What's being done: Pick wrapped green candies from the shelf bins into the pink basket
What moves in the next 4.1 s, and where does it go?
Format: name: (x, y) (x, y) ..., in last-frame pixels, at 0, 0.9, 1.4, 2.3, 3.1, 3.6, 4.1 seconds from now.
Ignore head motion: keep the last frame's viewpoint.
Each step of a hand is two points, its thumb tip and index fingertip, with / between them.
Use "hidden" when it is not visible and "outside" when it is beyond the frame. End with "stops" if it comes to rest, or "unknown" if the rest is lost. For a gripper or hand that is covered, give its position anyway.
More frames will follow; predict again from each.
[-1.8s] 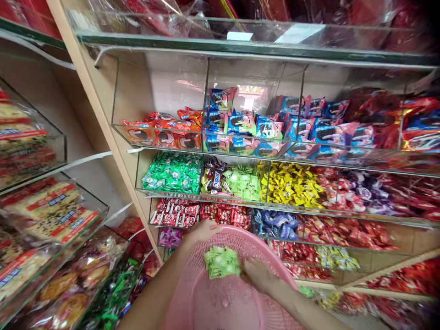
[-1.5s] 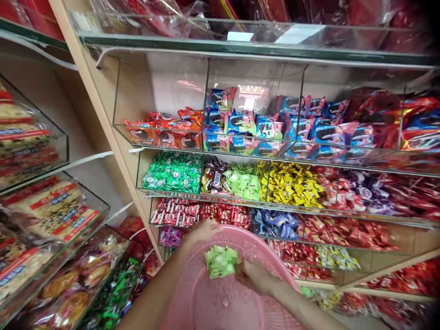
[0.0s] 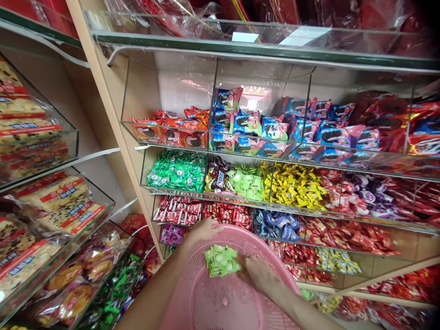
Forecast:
pink plastic basket: (228, 288) (228, 291) (229, 290) (237, 278) (234, 261) (236, 263) hidden
small bunch of light green candies: hidden hidden hidden hidden (250, 182) (260, 180) (235, 243)
right hand: (243, 270)/(245, 269) (243, 272)/(243, 271) (244, 266)/(243, 264) (251, 205)/(253, 210) (251, 185)/(251, 177) (252, 177)/(254, 178) (237, 244)/(238, 245)

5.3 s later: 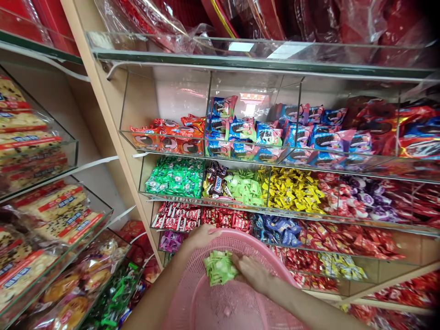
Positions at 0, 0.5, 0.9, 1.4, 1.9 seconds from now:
pink plastic basket: (230, 291) (230, 288) (231, 282) (233, 275) (234, 272)
right hand: (240, 276)/(231, 260) (237, 278)/(231, 259) (246, 190)/(246, 193) (229, 173)/(231, 165) (234, 176)/(232, 173)

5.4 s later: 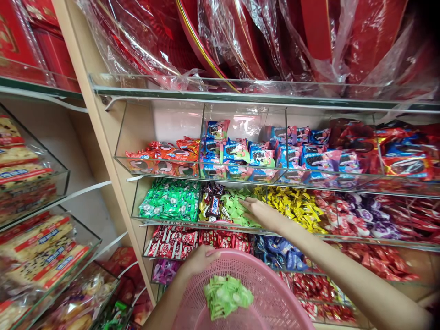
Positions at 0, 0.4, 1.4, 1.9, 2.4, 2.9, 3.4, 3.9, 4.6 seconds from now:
pink plastic basket: (239, 301) (239, 300) (239, 299) (240, 313) (235, 319) (236, 325) (235, 329) (234, 329) (245, 323)
small bunch of light green candies: (243, 206) (244, 208) (245, 208) (237, 257) (222, 280) (224, 282) (225, 281) (224, 279) hidden
right hand: (244, 213)/(237, 203) (245, 213)/(241, 209) (246, 211)/(244, 209) (240, 264)/(235, 258) (228, 274)/(223, 277) (231, 280)/(225, 275) (231, 288)/(229, 276) (227, 287)/(229, 271) (241, 213)/(246, 218)

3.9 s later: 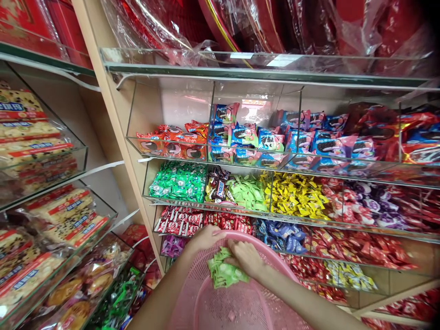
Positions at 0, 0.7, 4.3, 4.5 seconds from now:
pink plastic basket: (234, 292) (243, 289) (233, 265) (236, 264)
left hand: (227, 234)/(218, 242) (228, 234)/(221, 242) (219, 226)/(212, 233) (220, 225)/(213, 233)
right hand: (229, 260)/(230, 248) (245, 196)/(250, 200) (234, 181)/(228, 181) unknown

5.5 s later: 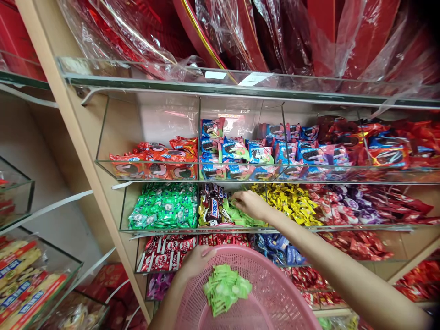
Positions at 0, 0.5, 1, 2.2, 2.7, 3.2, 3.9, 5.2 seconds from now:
pink plastic basket: (243, 297) (241, 294) (241, 296) (244, 315) (245, 316) (243, 317) (240, 323) outside
small bunch of light green candies: hidden hidden hidden (247, 210) (245, 208) (244, 208) (234, 271) (235, 284)
left hand: (217, 251)/(211, 260) (213, 247)/(211, 254) (214, 247)/(209, 256) (213, 253)/(209, 261) (214, 253)/(211, 260) (212, 253)/(209, 261) (213, 254)/(207, 263) (215, 259)/(208, 270)
right hand: (234, 203)/(230, 202) (246, 204)/(242, 207) (250, 204)/(244, 204) (252, 213)/(248, 215) (247, 209)/(239, 198) (247, 209)/(238, 198) (241, 277)/(232, 273) (242, 286)/(235, 287)

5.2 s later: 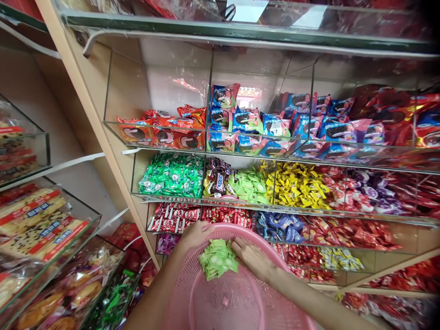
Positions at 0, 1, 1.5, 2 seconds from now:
small bunch of light green candies: (232, 249) (231, 263) (232, 268) hidden
right hand: (238, 251)/(232, 252) (232, 258)/(231, 252) (233, 256)/(231, 248) (251, 193)/(248, 193)

